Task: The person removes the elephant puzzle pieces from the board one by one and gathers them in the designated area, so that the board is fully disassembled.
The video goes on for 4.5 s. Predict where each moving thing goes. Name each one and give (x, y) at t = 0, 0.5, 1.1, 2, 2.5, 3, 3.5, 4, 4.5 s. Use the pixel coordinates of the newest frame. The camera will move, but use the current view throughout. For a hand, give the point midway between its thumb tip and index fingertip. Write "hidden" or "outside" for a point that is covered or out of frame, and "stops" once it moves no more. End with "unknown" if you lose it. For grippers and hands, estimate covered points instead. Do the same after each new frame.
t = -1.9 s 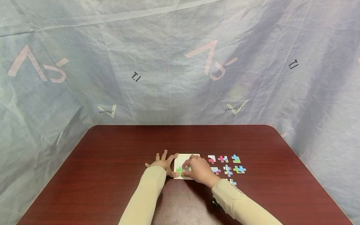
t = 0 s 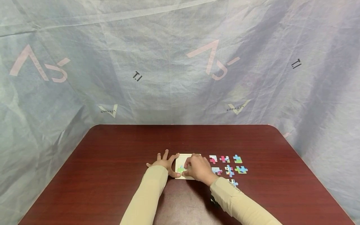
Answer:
green puzzle piece: (181, 170) (187, 169) (187, 169) (197, 168) (206, 167) (214, 167) (223, 169) (230, 171) (239, 176)
right hand: (187, 173) (191, 169) (191, 171) (202, 169) (210, 167) (218, 168) (227, 170) (234, 174) (242, 178)

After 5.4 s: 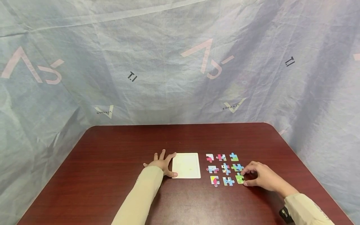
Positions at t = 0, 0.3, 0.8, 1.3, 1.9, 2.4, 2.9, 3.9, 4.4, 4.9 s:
left hand: (177, 164) (177, 163) (177, 163) (177, 164) (177, 162) (180, 151) (179, 141) unknown
right hand: (243, 181) (243, 180) (236, 170) (225, 165) (220, 158) (216, 146) (209, 137) (200, 135) unknown

